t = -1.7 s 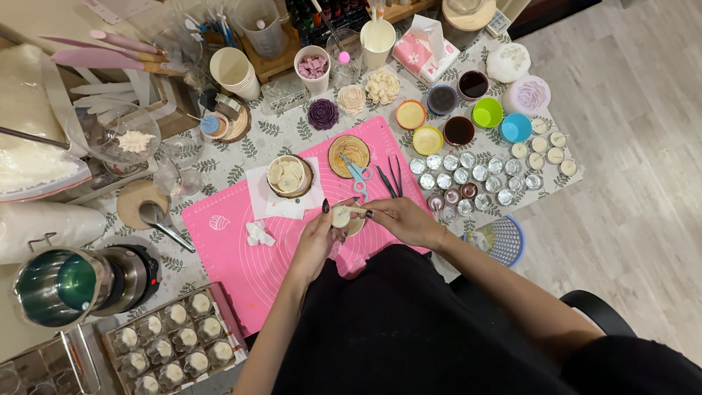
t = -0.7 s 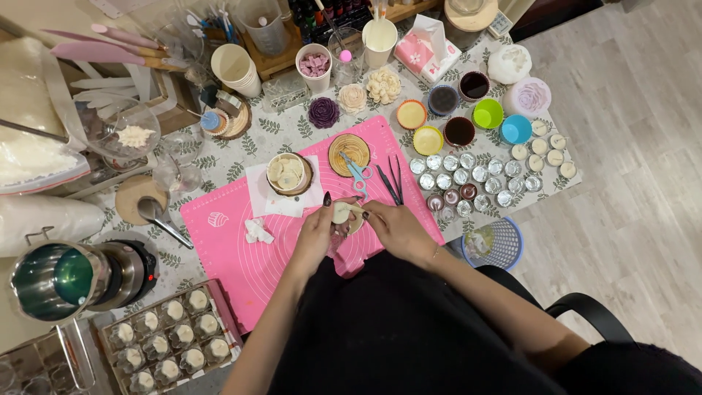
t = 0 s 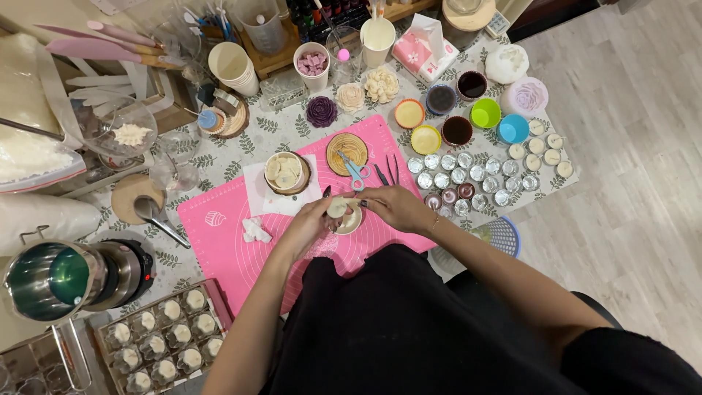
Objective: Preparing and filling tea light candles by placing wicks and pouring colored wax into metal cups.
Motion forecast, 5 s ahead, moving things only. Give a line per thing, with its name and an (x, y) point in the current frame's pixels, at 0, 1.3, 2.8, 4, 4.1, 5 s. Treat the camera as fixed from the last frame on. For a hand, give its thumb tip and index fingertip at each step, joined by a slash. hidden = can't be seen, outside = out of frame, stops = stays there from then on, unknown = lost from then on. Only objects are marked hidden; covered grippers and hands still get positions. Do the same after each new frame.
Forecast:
wooden stick: (355, 202) (353, 214) (367, 210) (358, 214) (359, 212) (387, 209)
left hand: (329, 195)/(352, 195) (323, 206)/(345, 205) (323, 209)/(344, 212) (330, 205)/(353, 209) (332, 204)/(355, 211) (325, 204)/(337, 208)
right hand: (366, 202)/(358, 197) (369, 226)/(360, 215) (386, 214)/(380, 206) (376, 219)/(369, 218) (373, 217)/(368, 210) (406, 218)/(394, 206)

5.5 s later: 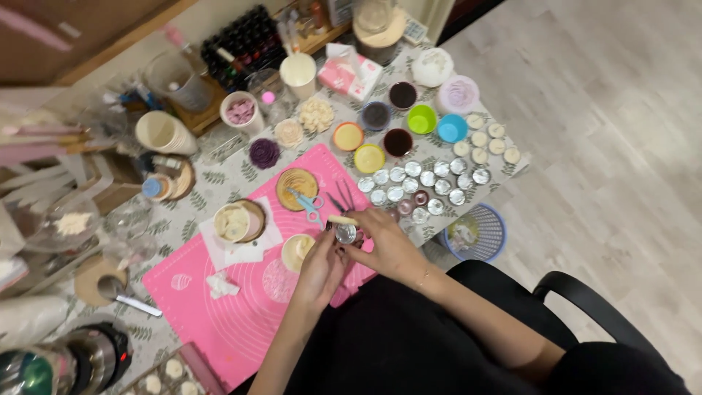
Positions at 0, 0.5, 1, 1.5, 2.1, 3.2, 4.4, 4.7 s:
wooden stick: (342, 221) (401, 174) (443, 140) (517, 142) hidden (297, 248) (295, 253) (295, 253)
metal tea light cup: (346, 233) (430, 161) (423, 156) stops
metal tea light cup: (511, 155) (511, 155) (511, 155) (512, 150) (396, 183) (274, 252) (273, 262) (274, 259)
left hand: (329, 231)/(345, 225) (353, 221)/(356, 208) (330, 225)/(329, 212) (298, 249)/(291, 232) (319, 228)/(324, 219) (270, 246)/(280, 237) (263, 252)/(289, 249) (266, 251)/(286, 249)
right hand: (348, 251)/(348, 215) (423, 167)/(439, 147) (434, 155)/(443, 140) (501, 159)/(519, 145) (391, 198)/(393, 183) (307, 254)/(315, 254) (303, 258)/(299, 262) (298, 255)/(292, 247)

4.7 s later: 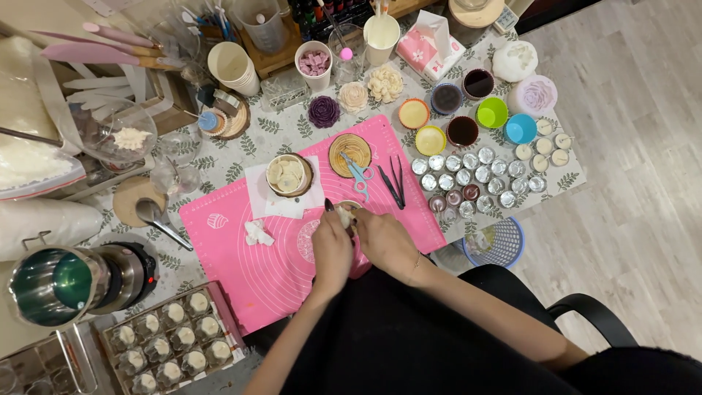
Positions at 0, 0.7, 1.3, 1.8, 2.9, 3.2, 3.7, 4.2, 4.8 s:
wooden stick: (356, 218) (354, 217) (356, 213) (359, 207) (354, 211) (355, 210) (356, 209) (358, 208) (378, 201)
left hand: (333, 209)/(348, 212) (333, 212)/(351, 221) (334, 207)/(355, 199) (342, 210)/(348, 196) (324, 204)/(345, 209) (329, 201)/(345, 208) (334, 203)/(348, 209) (325, 195)/(344, 202) (317, 194)/(342, 203)
right hand: (362, 221)/(355, 211) (365, 221)/(362, 223) (367, 216)/(359, 212) (372, 212)/(362, 205) (370, 216)/(360, 204) (367, 215)/(353, 202) (369, 217)/(354, 207) (378, 214)/(365, 205) (397, 209)/(388, 196)

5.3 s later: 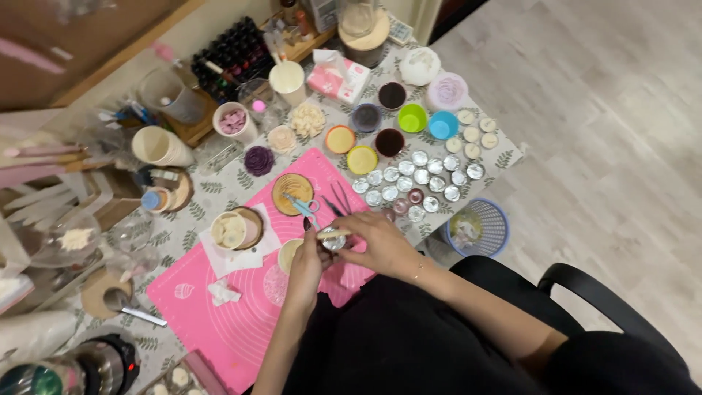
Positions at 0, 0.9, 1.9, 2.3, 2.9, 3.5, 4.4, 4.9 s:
wooden stick: (332, 234) (482, 152) (461, 129) (461, 135) (402, 172) (314, 229) (271, 275) (273, 272)
metal tea light cup: (333, 239) (486, 167) stops
metal tea light cup: (454, 145) (454, 145) hidden hidden hidden (311, 239) (266, 269) (267, 271)
left hand: (309, 230)/(336, 231) (318, 228)/(316, 218) (317, 232)/(314, 220) (314, 235)/(309, 222) (321, 234)/(321, 235) (284, 251)/(305, 240) (247, 275)/(260, 255) (249, 273)/(259, 260)
right hand: (342, 253)/(336, 227) (483, 161)/(488, 148) (460, 136)/(464, 136) (460, 146)/(464, 144) (457, 147)/(459, 149) (318, 240)/(315, 231) (284, 282)/(286, 273) (284, 279)/(289, 273)

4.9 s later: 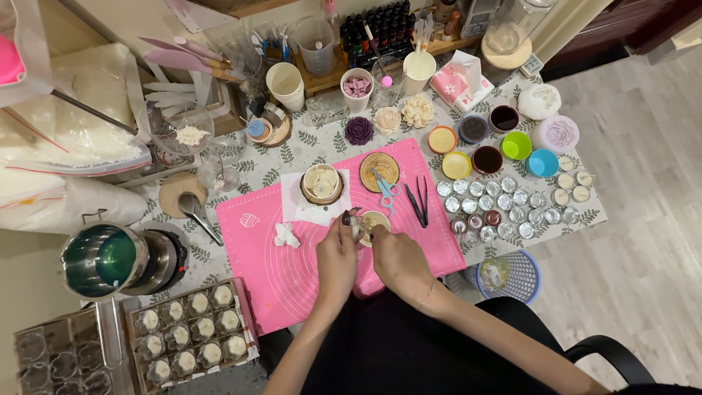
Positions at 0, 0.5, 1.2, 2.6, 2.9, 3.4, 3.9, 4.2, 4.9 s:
wooden stick: (365, 229) (367, 228) (371, 225) (380, 225) (390, 225) (385, 228) (379, 230) (383, 234) (378, 224)
left hand: (348, 221)/(353, 213) (342, 218)/(359, 217) (346, 219)/(360, 209) (356, 224)/(360, 218) (349, 218)/(359, 226) (355, 223)/(361, 226) (360, 220)/(362, 215) (354, 217)/(356, 218) (350, 217)/(370, 224)
right hand: (376, 239)/(378, 236) (378, 236)/(371, 226) (382, 231)/(374, 222) (392, 234)/(394, 228) (407, 234)/(403, 225) (394, 234)/(381, 219) (395, 234)/(389, 229) (405, 251)/(393, 229) (395, 233)/(388, 223)

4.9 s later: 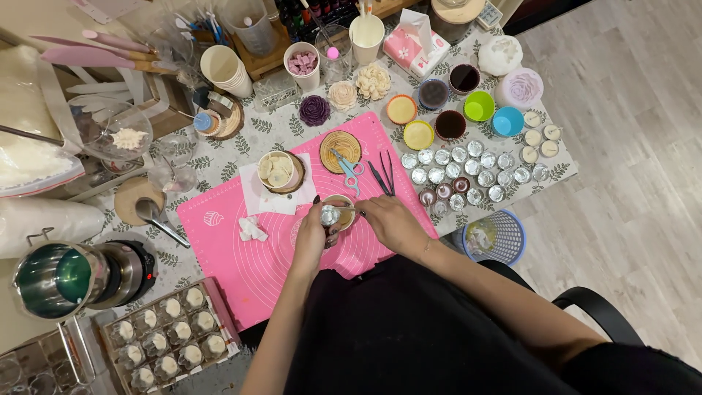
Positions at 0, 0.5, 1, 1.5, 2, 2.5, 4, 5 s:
wooden stick: (347, 208) (354, 219) (398, 202) (467, 162) (515, 134) (532, 141) (351, 215) (355, 213)
metal tea light cup: (329, 215) (327, 213) (393, 204) (501, 164) (498, 152) stops
metal tea light cup: (529, 155) (529, 155) (529, 155) (529, 155) (530, 155) (530, 156) (328, 205) (342, 208)
left hand: (318, 203)/(340, 209) (316, 202)/(336, 209) (376, 202)/(392, 206) (395, 185)/(400, 179) (365, 198)/(364, 192) (361, 183)/(347, 167) (311, 201)/(342, 193) (332, 202)/(338, 199)
right hand: (365, 215)/(357, 206) (391, 236)/(369, 212) (395, 224)/(401, 190) (489, 171)/(514, 158) (504, 159)/(525, 145) (531, 151)/(540, 154) (367, 231)/(366, 227) (365, 222)/(366, 221)

